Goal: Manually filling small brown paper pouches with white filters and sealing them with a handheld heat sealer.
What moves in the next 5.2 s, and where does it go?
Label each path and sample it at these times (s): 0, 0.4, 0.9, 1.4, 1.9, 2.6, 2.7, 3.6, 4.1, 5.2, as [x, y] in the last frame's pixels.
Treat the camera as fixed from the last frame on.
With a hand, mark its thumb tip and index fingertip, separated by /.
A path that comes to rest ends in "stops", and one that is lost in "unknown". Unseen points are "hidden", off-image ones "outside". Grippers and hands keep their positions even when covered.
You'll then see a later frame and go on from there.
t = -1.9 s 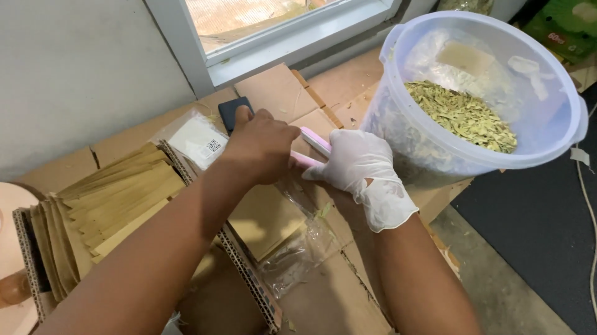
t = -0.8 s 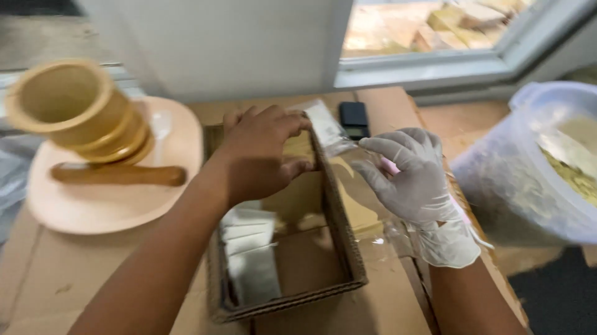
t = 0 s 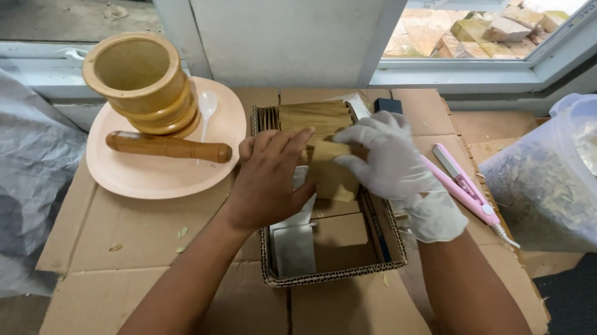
small brown paper pouch: [331, 169] [334, 169] [333, 181] [334, 184] [349, 162] [336, 172] [336, 173] [326, 174] [328, 177] [324, 171]
left hand: [319, 180]/[312, 127] [321, 183]/[314, 140] [310, 177]/[314, 156] [314, 178]/[312, 157] [316, 181]/[312, 160] [312, 174]/[308, 150] [308, 178]/[307, 150] [305, 176]/[303, 167] [311, 170]/[301, 161] [312, 176]/[303, 176]
right hand: [338, 161]/[338, 143] [346, 155]/[353, 130] [342, 173]/[340, 146] [347, 167]/[347, 160] [372, 143]/[375, 133] [351, 169]/[349, 127] [351, 176]/[343, 127] [331, 197]/[313, 146] [336, 169]/[336, 162] [333, 187]/[342, 150]

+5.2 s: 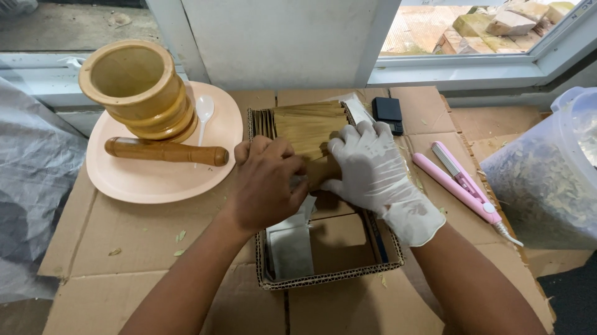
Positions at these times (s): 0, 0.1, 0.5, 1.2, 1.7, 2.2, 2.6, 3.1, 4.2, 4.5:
small brown paper pouch: [320, 172] [318, 173] [319, 173] [320, 175] [324, 175] [323, 174] [322, 175] [324, 171] [328, 163] [328, 163]
left hand: [308, 177]/[298, 177] [310, 176]/[300, 180] [310, 178]/[302, 174] [310, 177]/[307, 157] [312, 179]/[307, 165] [309, 181]/[303, 161] [308, 180]/[303, 162] [308, 176]/[304, 160] [279, 184]/[283, 185] [280, 179]/[285, 183]
right hand: [331, 188]/[338, 150] [332, 180]/[338, 147] [334, 179]/[341, 154] [333, 183]/[338, 146] [324, 191]/[321, 133] [326, 190]/[324, 130] [330, 186]/[316, 126] [322, 186]/[319, 123] [304, 218]/[319, 210] [312, 210]/[319, 204]

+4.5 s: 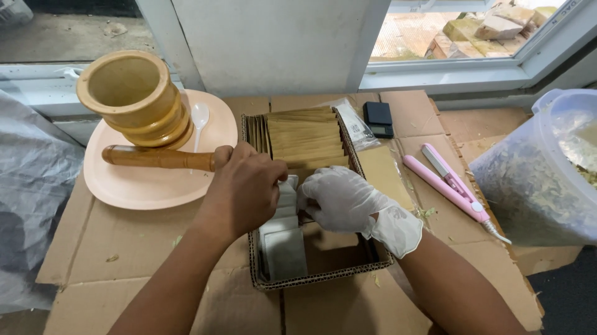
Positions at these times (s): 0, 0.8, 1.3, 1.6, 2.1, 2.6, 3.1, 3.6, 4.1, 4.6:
pink handheld heat sealer: [449, 186] [449, 186] [449, 186] [449, 186] [449, 186] [449, 186] [449, 186] [449, 186] [449, 186] [439, 170]
white filter sachet: [290, 192] [324, 195] [322, 189] [324, 189] [320, 191] [322, 192] [326, 190] stops
left hand: [273, 182]/[277, 186] [314, 186]/[311, 179] [313, 194]/[308, 173] [309, 189]/[307, 175] [308, 182]/[303, 179] [309, 189]/[304, 175] [333, 211]/[327, 154] [360, 221]/[353, 147] [413, 200]/[407, 158] [447, 186]/[422, 167]
right hand: [304, 212]/[312, 206] [322, 187]/[312, 169] [328, 180]/[322, 175] [320, 181]/[329, 172] [323, 184]/[325, 176] [324, 181]/[328, 167] [329, 183]/[331, 166] [353, 199]/[353, 165] [425, 165]/[424, 153] [427, 184]/[447, 172]

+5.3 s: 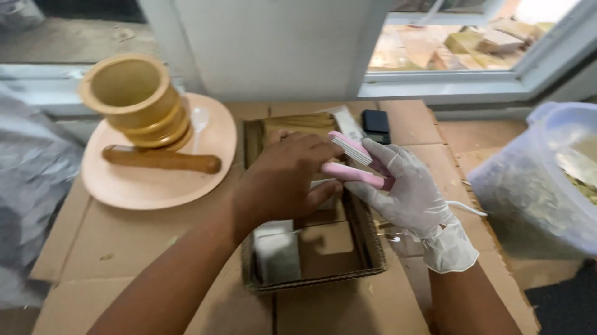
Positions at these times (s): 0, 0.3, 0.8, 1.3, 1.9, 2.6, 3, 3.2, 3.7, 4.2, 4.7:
pink handheld heat sealer: [368, 167] [330, 164] [329, 172] [330, 178] [331, 174] [332, 175] [329, 177] stops
white filter sachet: [325, 197] [325, 197] [313, 197] [310, 196] [309, 191] [311, 181] [311, 192] stops
left hand: [336, 191]/[338, 158] [304, 192]/[290, 169] [298, 191]/[288, 187] [296, 178]/[286, 183] [294, 177]/[287, 178] [290, 175]/[286, 174] [289, 174]/[287, 176] [303, 181]/[291, 178] [305, 185]/[296, 179] [301, 184]/[297, 182] [300, 185]/[295, 184]
right hand: [355, 184]/[364, 137] [333, 180]/[331, 145] [328, 189]/[332, 152] [331, 189]/[329, 161] [331, 190]/[337, 154] [333, 190]/[339, 151] [331, 187]/[336, 160] [334, 185]/[338, 162] [330, 190]/[335, 162] stops

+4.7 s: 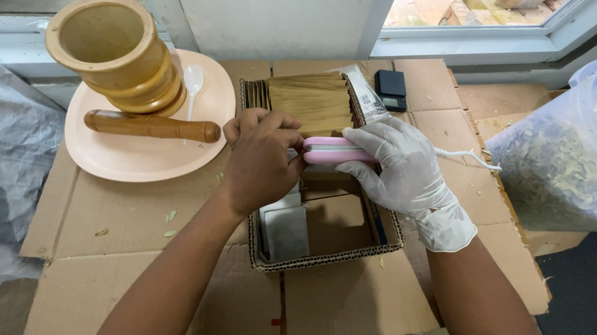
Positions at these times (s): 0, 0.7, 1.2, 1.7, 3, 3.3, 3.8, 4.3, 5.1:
pink handheld heat sealer: [342, 151] [341, 152] [345, 141] [342, 141] stops
left hand: [308, 155]/[303, 153] [328, 169]/[318, 141] [322, 151]/[312, 135] [319, 152]/[308, 135] stops
right hand: [339, 163]/[347, 131] [342, 159]/[346, 135] [347, 153]/[361, 115] [348, 151]/[357, 123] [341, 152]/[354, 114] [340, 153]/[355, 115] [348, 146]/[357, 117] stops

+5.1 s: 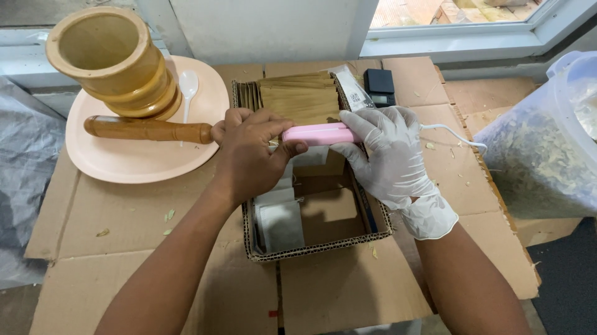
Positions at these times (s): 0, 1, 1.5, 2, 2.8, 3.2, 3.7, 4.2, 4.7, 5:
left hand: [307, 145]/[298, 132] [308, 147]/[299, 134] [307, 147]/[299, 133] [308, 147]/[299, 134] [311, 154]/[303, 137] [313, 153]/[305, 138] [311, 153]/[304, 137] [312, 153]/[305, 141] [313, 159]/[299, 125] [313, 155]/[297, 117]

